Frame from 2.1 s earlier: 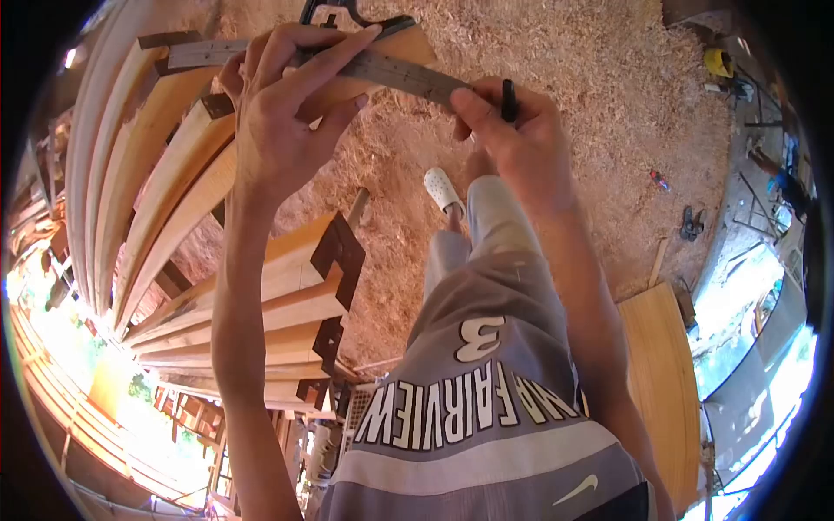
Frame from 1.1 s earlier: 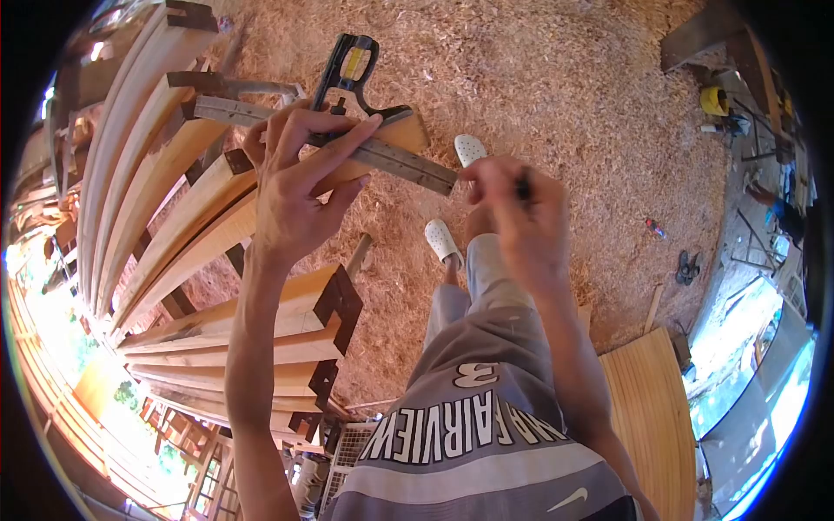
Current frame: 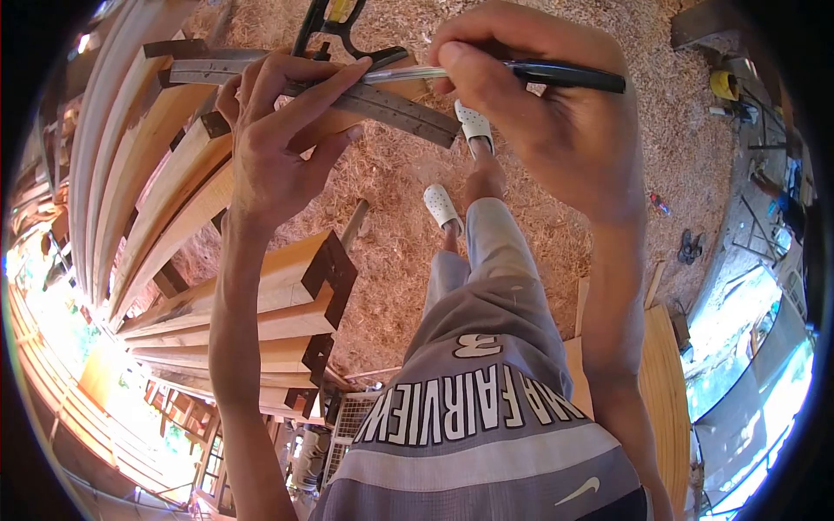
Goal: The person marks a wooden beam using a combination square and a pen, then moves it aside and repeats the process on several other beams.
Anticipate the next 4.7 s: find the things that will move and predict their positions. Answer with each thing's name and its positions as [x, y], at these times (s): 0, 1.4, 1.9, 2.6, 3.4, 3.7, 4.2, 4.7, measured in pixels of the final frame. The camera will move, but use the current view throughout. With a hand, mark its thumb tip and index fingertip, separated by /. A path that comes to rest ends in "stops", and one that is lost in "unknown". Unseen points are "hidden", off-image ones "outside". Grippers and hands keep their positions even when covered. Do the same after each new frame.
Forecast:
metal combination square: [323, 73] [320, 73] [323, 77] [284, 36] [204, 229] [332, 245] [360, 225] [328, 222]
clear pen with black cap: [502, 72] [612, 86] [517, 67] [688, 188] [582, 104] [478, 58] [463, 36] [434, 15]
left hand: [342, 135]/[369, 69] [341, 135]/[365, 69] [348, 135]/[365, 71] [356, 98]/[323, 16] [222, 364]/[193, 310] [294, 193]/[256, 154] [330, 127]/[333, 95] [339, 126]/[340, 94]
right hand: [455, 51]/[449, 59] [545, 70]/[529, 101] [489, 47]/[452, 53] [669, 143]/[636, 143] [284, 207]/[219, 161] [356, 189]/[290, 147] [386, 123]/[334, 90] [336, 100]/[318, 82]

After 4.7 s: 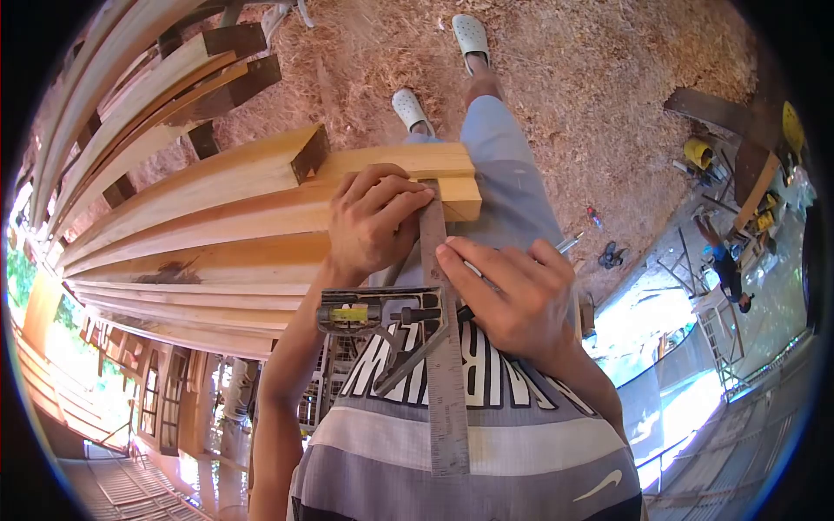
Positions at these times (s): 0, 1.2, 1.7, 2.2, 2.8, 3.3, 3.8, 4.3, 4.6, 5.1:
clear pen with black cap: [521, 263] [521, 263] [521, 264] [521, 264] [562, 184] [513, 153] [491, 153] [496, 143] [514, 165] [505, 171]
right hand: [465, 275]/[455, 255] [463, 279]/[450, 254] [459, 276]/[453, 261] [459, 275]/[453, 258] [583, 169]/[560, 158] [486, 147]/[490, 156] [464, 149]/[471, 154] [471, 133]/[475, 147] [486, 141]/[484, 166] [478, 154]/[475, 168]

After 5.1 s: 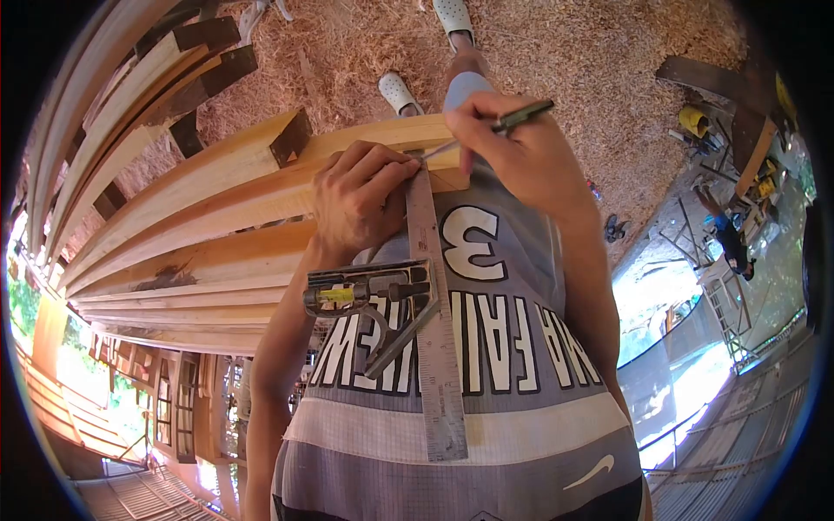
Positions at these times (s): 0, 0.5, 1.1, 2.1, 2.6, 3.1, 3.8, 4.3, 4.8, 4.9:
metal combination square: [427, 289] [422, 284] [339, 47] [420, 79] [402, 101] [395, 123] [399, 123] [393, 126] [384, 128] [389, 136]
clear pen with black cap: [489, 130] [482, 112] [586, 74] hidden hidden hidden hidden hidden hidden hidden
long light wooden beam: [237, 203] [237, 203] [237, 203] [185, 215] [198, 205] [187, 223] [200, 211] [186, 218] [165, 227] [169, 229]
left hand: [401, 180]/[412, 167] [402, 177]/[412, 167] [422, 131]/[424, 123] [424, 140]/[390, 149] [427, 146]/[397, 155] [424, 163]/[395, 163] [420, 173]/[399, 166] [434, 164]/[421, 147] [445, 164]/[434, 152] [460, 167]/[449, 153]
right hand: [457, 114]/[457, 131] [453, 104]/[462, 120] [532, 47]/[492, 44] [434, 120]/[446, 102] [434, 141]/[455, 111] [433, 159]/[450, 126] [436, 158]/[442, 139] [441, 167]/[437, 143] [443, 173]/[430, 122] [450, 174]/[437, 121]

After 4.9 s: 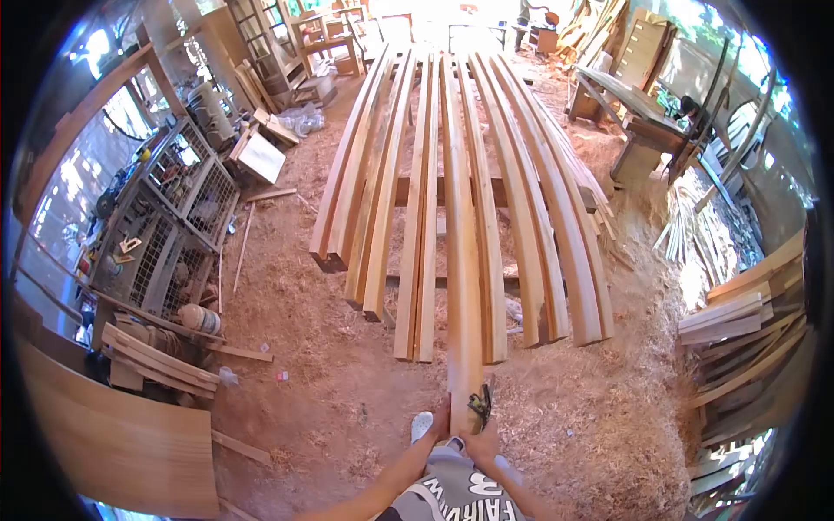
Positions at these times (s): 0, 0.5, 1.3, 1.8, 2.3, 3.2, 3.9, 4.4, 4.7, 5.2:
metal combination square: [482, 404] [468, 408] [513, 408] [498, 400] [453, 432] [450, 407] [456, 411] stops
clear pen with black cap: hidden hidden [527, 425] [503, 432] [436, 453] [441, 403] [428, 440] stops
long light wooden beam: [461, 241] [454, 240] [458, 283] stops
left hand: [439, 436]/[439, 430] [442, 441]/[443, 437] [446, 396]/[444, 397] [486, 404]/[488, 406] [457, 410]/[465, 410] [462, 416]/[489, 428] stops
right hand: [460, 431]/[484, 426] [446, 436]/[470, 424] [518, 421]/[520, 427] [497, 425]/[493, 424] [432, 442]/[423, 437] [444, 395]/[442, 392] [439, 426]/[435, 418] [435, 423]/[431, 416] stops

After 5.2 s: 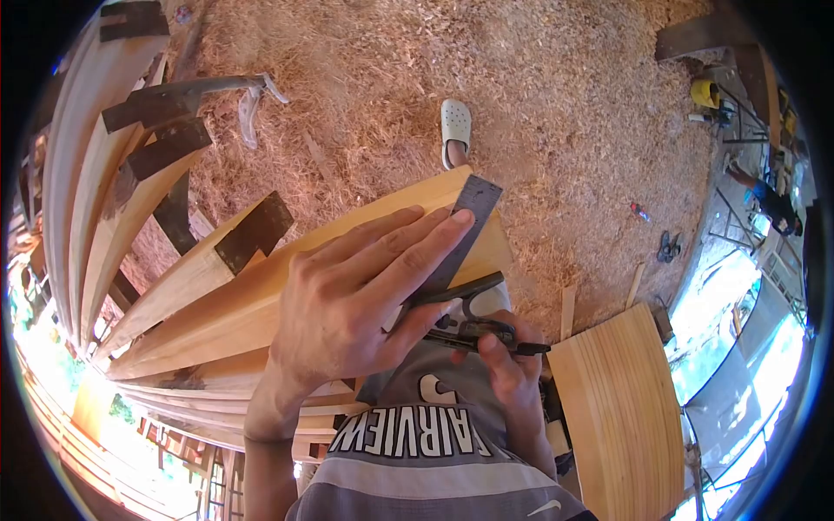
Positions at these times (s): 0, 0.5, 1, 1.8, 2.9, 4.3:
metal combination square: [434, 293] [436, 292] [441, 287] [443, 298] [446, 325] [572, 229]
clear pen with black cap: [521, 348] [626, 365] [547, 336] [547, 360] [643, 290] [621, 272]
long light wooden beam: [235, 317] [235, 317] [235, 317] [235, 317] [235, 317] [190, 352]
left hand: [436, 306]/[458, 219] [435, 302]/[468, 216] [434, 298]/[470, 214] [437, 297]/[475, 216] [447, 296]/[486, 220] [370, 265]/[365, 232]
right hand: [481, 338]/[464, 335] [620, 327]/[581, 318] [528, 303]/[537, 288] [540, 318]/[544, 307] [576, 307]/[554, 289] [585, 237]/[585, 213]

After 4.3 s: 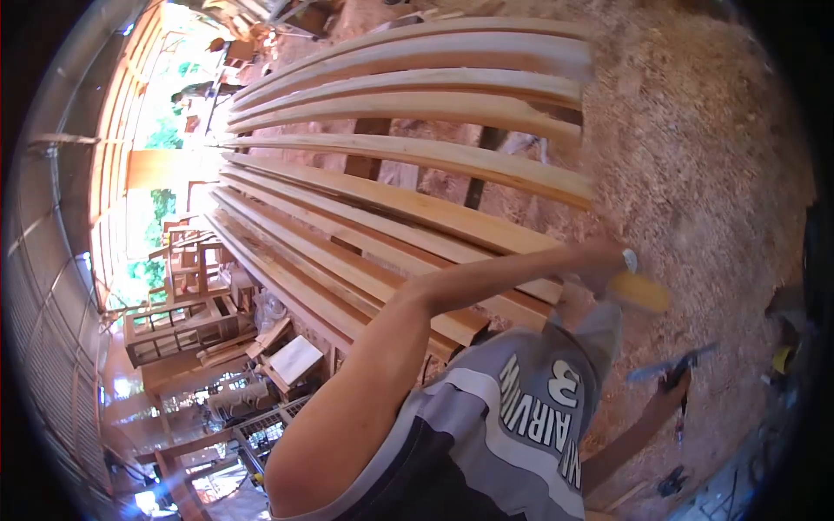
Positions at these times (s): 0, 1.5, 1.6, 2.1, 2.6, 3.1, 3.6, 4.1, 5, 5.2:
metal combination square: [672, 367] [670, 349] [650, 319] [639, 300] [633, 301] [631, 298] [633, 298] [647, 281] stops
clear pen with black cap: [682, 414] [640, 401] [621, 377] [630, 400] [620, 379] [623, 376] [625, 374] [648, 377] [670, 366] [684, 317]
long light wooden beam: [430, 211] [522, 245] stops
left hand: [595, 282]/[607, 265] [655, 259]/[652, 235] [645, 292]/[654, 252] [626, 292]/[656, 254] stops
right hand: [679, 374]/[684, 364] [657, 366]/[657, 358] [627, 338]/[633, 327] [636, 375]/[632, 373] [614, 345]/[597, 355] [611, 347]/[598, 353] [615, 346]/[599, 351] [639, 345]/[629, 347] [666, 348]/[660, 344] [689, 313]/[687, 314]

